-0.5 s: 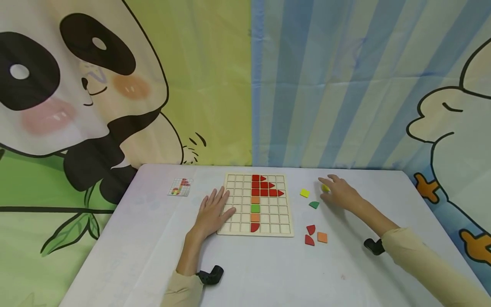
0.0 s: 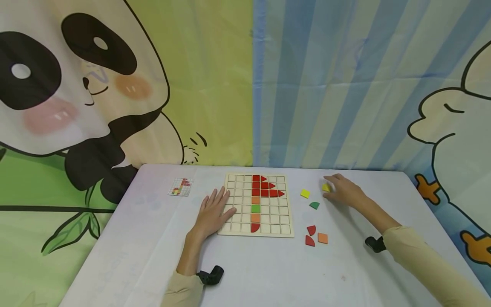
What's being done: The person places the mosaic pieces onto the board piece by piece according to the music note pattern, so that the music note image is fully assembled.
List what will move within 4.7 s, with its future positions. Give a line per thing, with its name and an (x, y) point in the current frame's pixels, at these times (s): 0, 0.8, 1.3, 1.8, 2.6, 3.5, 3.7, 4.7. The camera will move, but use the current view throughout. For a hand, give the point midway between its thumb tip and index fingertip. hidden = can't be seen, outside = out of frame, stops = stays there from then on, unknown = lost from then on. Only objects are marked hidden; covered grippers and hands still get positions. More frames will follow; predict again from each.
yellow square tile: (326, 188) (324, 190) (281, 214) (252, 226) (245, 227) stops
right hand: (324, 187) (322, 194) (280, 219) (249, 232) (243, 233) (285, 260) (294, 249) (303, 196)

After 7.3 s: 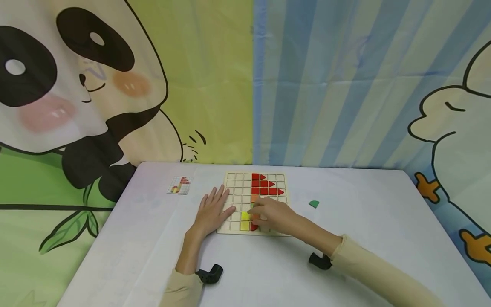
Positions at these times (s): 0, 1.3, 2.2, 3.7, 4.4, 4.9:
red quarter-circle tile: (311, 229) (311, 229) (310, 228) (283, 215) (247, 203) (247, 206)
right hand: (250, 222) (319, 239) (310, 238) (277, 220) (240, 210) (240, 212)

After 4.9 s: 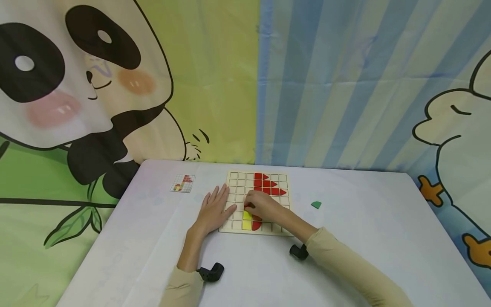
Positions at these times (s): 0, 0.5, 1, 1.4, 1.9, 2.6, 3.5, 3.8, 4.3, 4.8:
green quarter-circle tile: (316, 205) (316, 205) (316, 205) (316, 205) (316, 205) (316, 204) (318, 203) (319, 204) (267, 215) (241, 221)
right hand: (243, 211) (272, 213) (317, 232) (315, 242) (308, 245) (316, 213) (313, 208) (315, 209) (264, 220) (236, 228)

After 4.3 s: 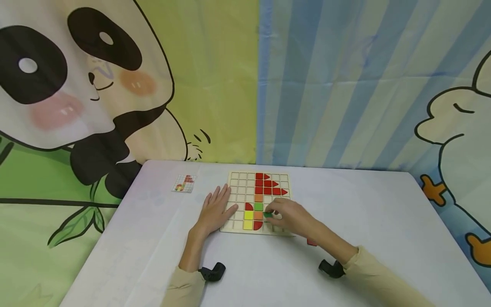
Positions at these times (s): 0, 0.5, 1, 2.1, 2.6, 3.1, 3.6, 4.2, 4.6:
green quarter-circle tile: (268, 215) (242, 221) stops
right hand: (265, 220) (237, 228) (236, 229) (279, 243) (323, 245) (322, 247) (322, 247) (321, 247) (322, 244)

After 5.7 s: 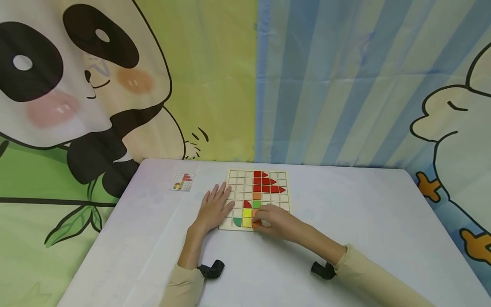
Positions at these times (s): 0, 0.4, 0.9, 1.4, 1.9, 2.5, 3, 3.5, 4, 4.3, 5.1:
orange square tile: (256, 223) (238, 214) stops
red quarter-circle tile: (310, 238) (310, 238) (310, 238) (310, 238) (310, 238) (309, 237) (309, 235) (308, 233) (308, 234) (307, 235) (246, 204)
right hand: (253, 229) (235, 220) (235, 216) (263, 217) (311, 233) (309, 242) (308, 241) (308, 235) (304, 238) (304, 239) (241, 209)

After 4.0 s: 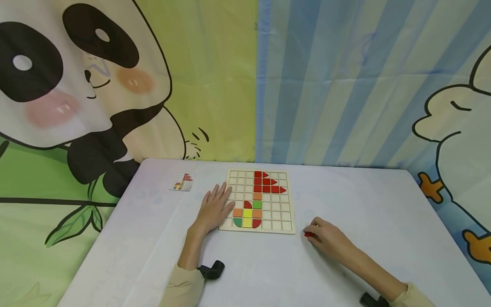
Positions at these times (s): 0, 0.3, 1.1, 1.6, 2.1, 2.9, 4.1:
red quarter-circle tile: (308, 235) (308, 236) (246, 204) (241, 202) stops
right hand: (305, 239) (304, 240) (241, 209) (234, 208) (235, 208) (238, 206) (288, 181)

